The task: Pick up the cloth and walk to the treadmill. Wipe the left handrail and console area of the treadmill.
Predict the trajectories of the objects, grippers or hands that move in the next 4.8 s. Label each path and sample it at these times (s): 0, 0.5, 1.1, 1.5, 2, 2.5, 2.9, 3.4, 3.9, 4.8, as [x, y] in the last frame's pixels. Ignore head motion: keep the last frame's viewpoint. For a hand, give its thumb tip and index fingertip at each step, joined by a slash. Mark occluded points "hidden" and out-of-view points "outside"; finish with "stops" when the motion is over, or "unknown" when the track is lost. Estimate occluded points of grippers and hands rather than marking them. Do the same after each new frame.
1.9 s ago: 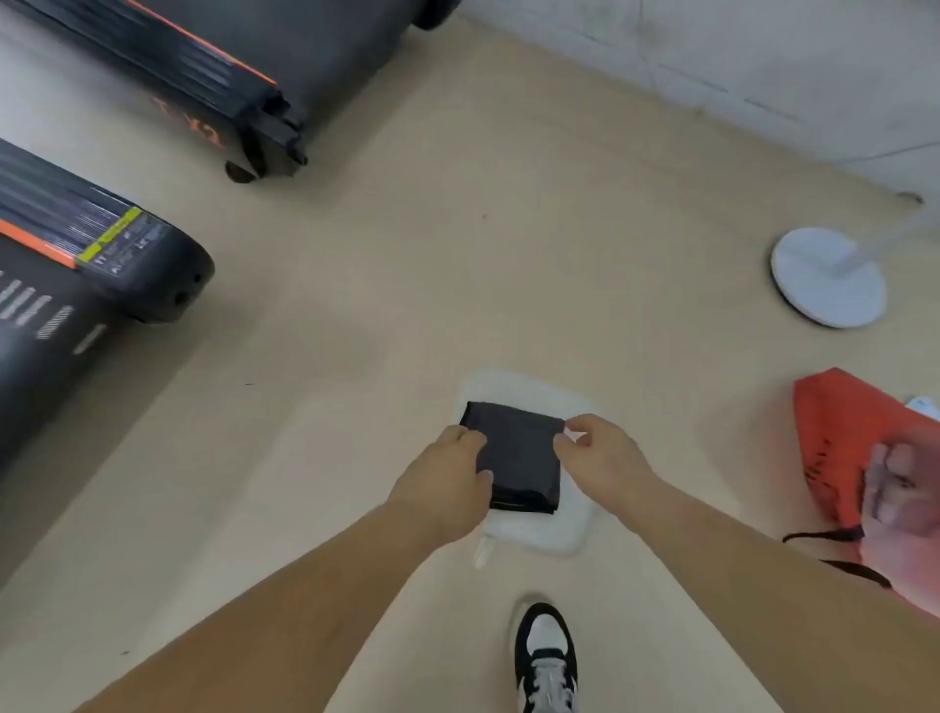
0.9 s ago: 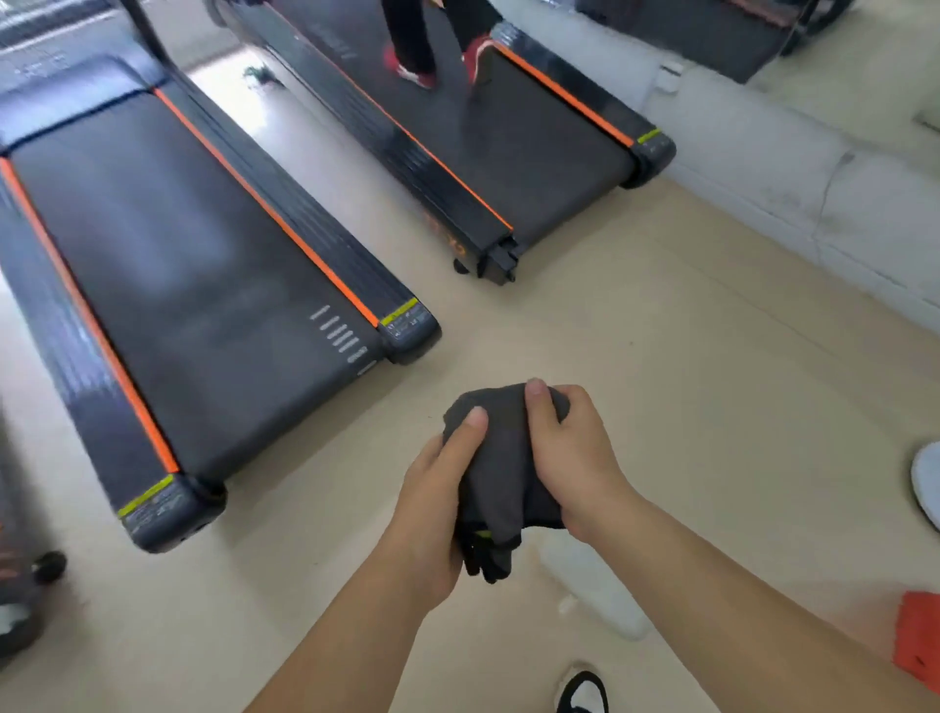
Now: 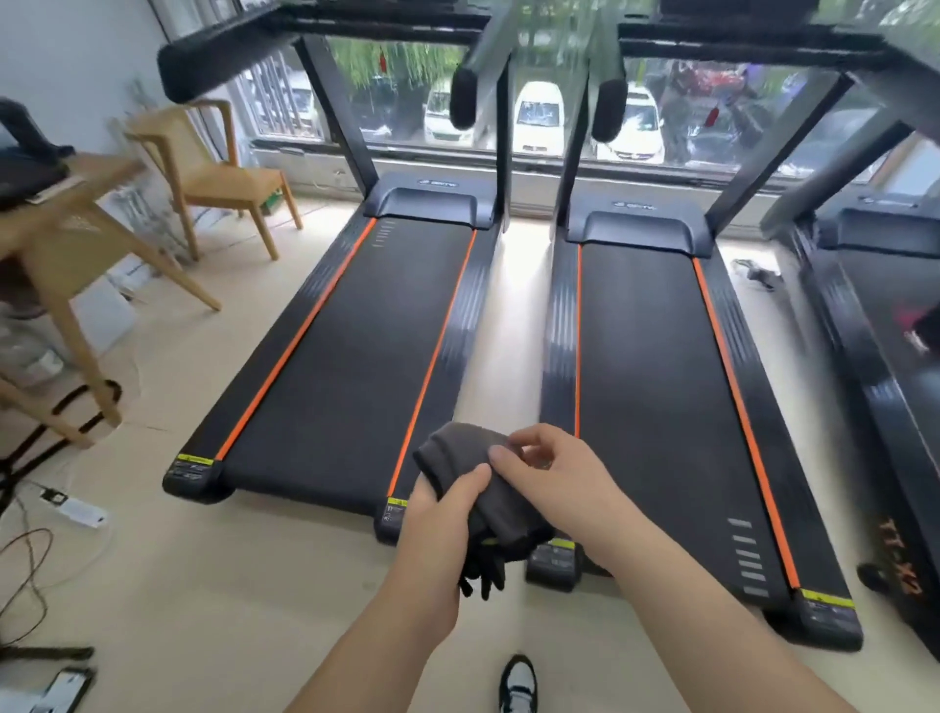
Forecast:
dark gray cleaning cloth: [485, 500] [312, 298] [162, 161] [230, 110] outside outside outside outside outside [320, 0]
left hand: [488, 468]/[486, 460] [308, 268]/[313, 279] [167, 142]/[180, 155] [217, 114]/[227, 109] outside outside outside outside outside [310, 3]/[320, 2]
right hand: [490, 445]/[499, 442] [294, 265]/[313, 277] [159, 136]/[170, 133] [246, 86]/[241, 90] outside outside outside outside outside outside

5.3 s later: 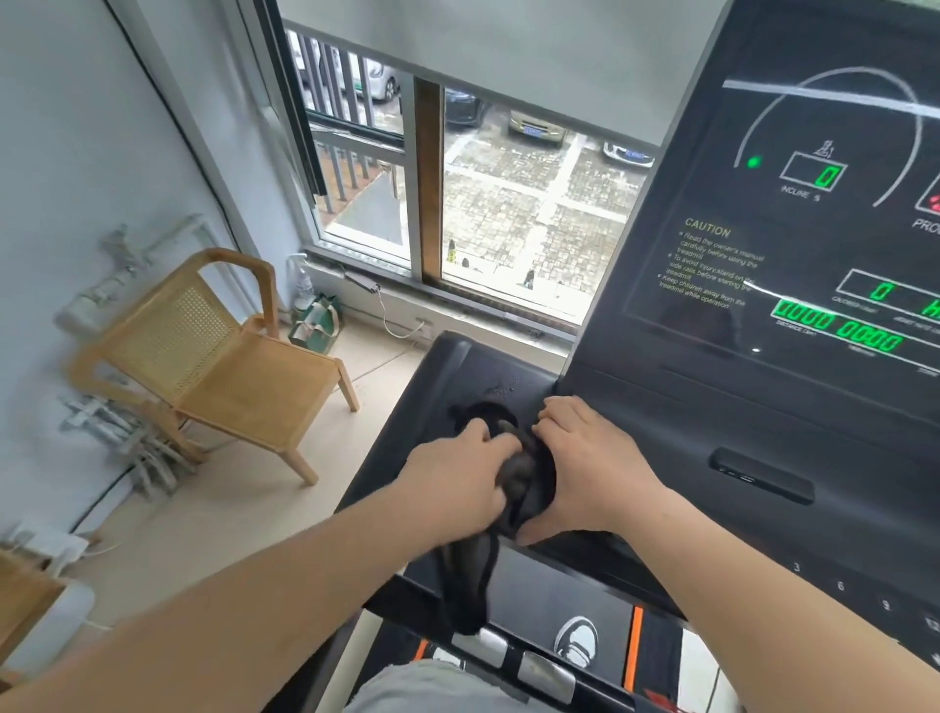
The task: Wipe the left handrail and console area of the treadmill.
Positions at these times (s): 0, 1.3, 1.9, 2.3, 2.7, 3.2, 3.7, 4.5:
dark gray cleaning cloth: [496, 507] [525, 380] [522, 378] [534, 370] [513, 395] [523, 378] [528, 376] [493, 437]
left hand: [505, 484]/[511, 459] [535, 394]/[538, 375] [530, 377]/[540, 360] [538, 400]/[542, 386] [536, 346]/[532, 351] [517, 384]/[521, 371] [531, 396]/[535, 386] [484, 435]/[481, 422]
right hand: [515, 543]/[535, 447] [517, 536]/[534, 439] [520, 534]/[536, 444] [522, 528]/[535, 442] [520, 531]/[535, 440] [517, 528]/[533, 442] [519, 529]/[534, 444] [509, 536]/[523, 430]

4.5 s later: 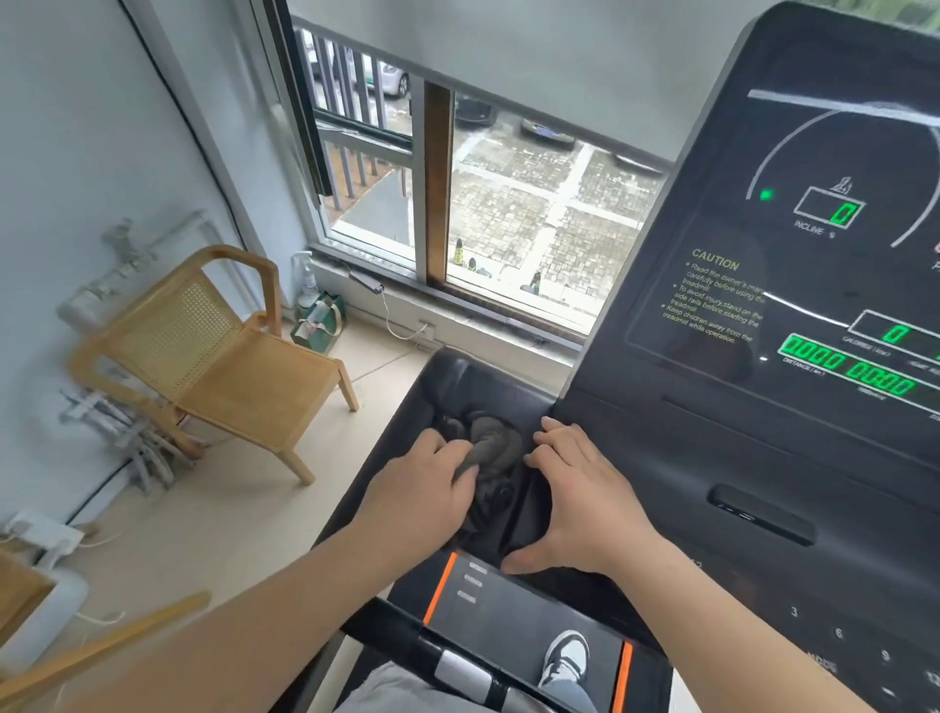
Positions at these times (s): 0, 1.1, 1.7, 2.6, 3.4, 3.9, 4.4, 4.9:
dark gray cleaning cloth: [485, 463] [464, 508] [513, 424] [498, 415] [391, 481] [449, 423] [442, 428] [392, 509]
left hand: [475, 461]/[474, 446] [448, 491]/[444, 451] [524, 413]/[511, 391] [509, 367]/[511, 359] [409, 512]/[383, 460] [453, 384]/[447, 353] [435, 376]/[420, 356] [382, 453]/[366, 450]
right hand: [496, 570]/[516, 456] [491, 565]/[518, 447] [500, 565]/[519, 447] [500, 562]/[520, 444] [475, 568]/[483, 436] [482, 570]/[491, 442] [478, 565]/[490, 426] [486, 559]/[491, 478]

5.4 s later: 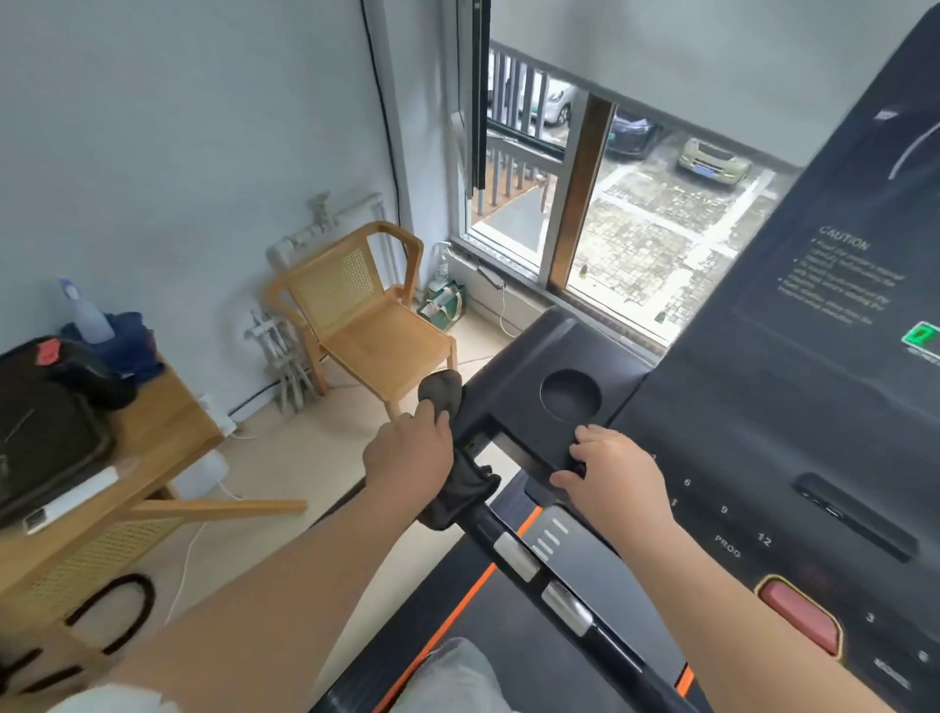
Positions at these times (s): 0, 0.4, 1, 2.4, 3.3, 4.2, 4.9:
dark gray cleaning cloth: [451, 456] [451, 444] [390, 503] [409, 502] [363, 524] [288, 595] [165, 701]
left hand: [439, 412]/[427, 419] [454, 446]/[446, 406] [387, 483]/[374, 450] [410, 435]/[401, 430] [389, 492]/[378, 441] [297, 607]/[276, 546] [161, 709]/[164, 637]
right hand: [555, 468]/[579, 478] [562, 472]/[582, 477] [537, 468]/[556, 459] [450, 507]/[472, 502] [446, 504]/[463, 503] [334, 628]/[322, 583] outside/[145, 626]

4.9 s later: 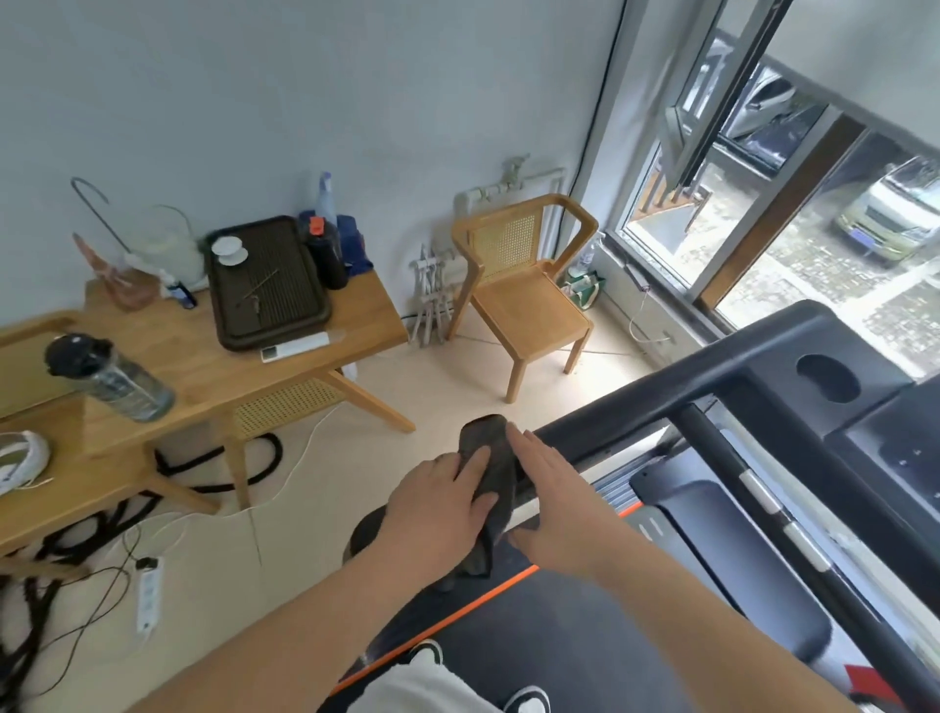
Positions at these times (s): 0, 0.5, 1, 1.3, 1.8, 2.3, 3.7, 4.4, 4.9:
dark gray cleaning cloth: [486, 485] [469, 492] [408, 518] [352, 541] [388, 525] [401, 527] [681, 399] [690, 397] [730, 371]
left hand: [491, 487]/[481, 443] [483, 478]/[480, 452] [328, 554]/[349, 528] [310, 554]/[337, 523] [286, 544]/[300, 505] [355, 485]/[370, 449] [715, 382]/[704, 335] [702, 397]/[699, 351] [742, 401]/[760, 366]
right hand: [511, 530]/[510, 421] [459, 559]/[465, 437] [407, 587]/[410, 479] [342, 594]/[348, 518] [385, 590]/[393, 500] [393, 563]/[394, 485] [753, 403]/[748, 397] [785, 434]/[786, 418] [827, 430]/[832, 415]

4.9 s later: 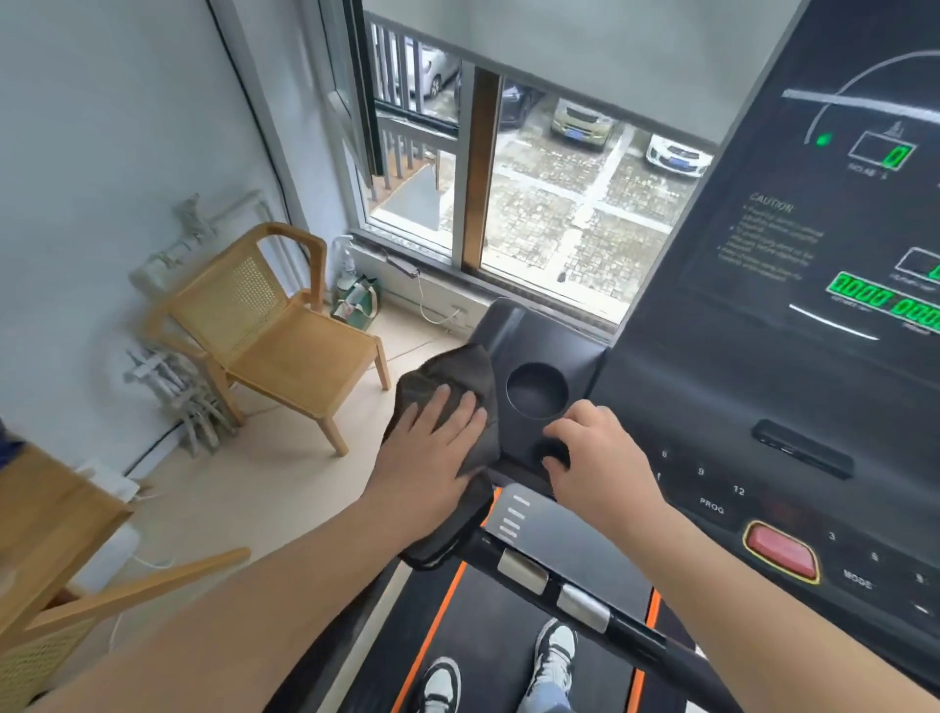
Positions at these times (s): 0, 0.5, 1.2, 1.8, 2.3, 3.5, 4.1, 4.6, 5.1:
dark gray cleaning cloth: [448, 434] [526, 367] [521, 393] [544, 428] [496, 490] [451, 583] [448, 580] [482, 557] [519, 587]
left hand: [472, 464]/[475, 410] [566, 330]/[559, 301] [548, 414]/[541, 408] [571, 417]/[569, 405] [500, 453]/[507, 469] [455, 583]/[486, 552] [458, 584]/[479, 554] [466, 575]/[501, 534] [518, 577]/[504, 554]
right hand: [552, 461]/[552, 438] [561, 479]/[570, 426] [574, 475]/[564, 462] [636, 492]/[641, 539] [565, 559]/[581, 558] [566, 627]/[590, 608] [565, 614]/[579, 595] [559, 618]/[583, 609] [618, 656]/[638, 634]

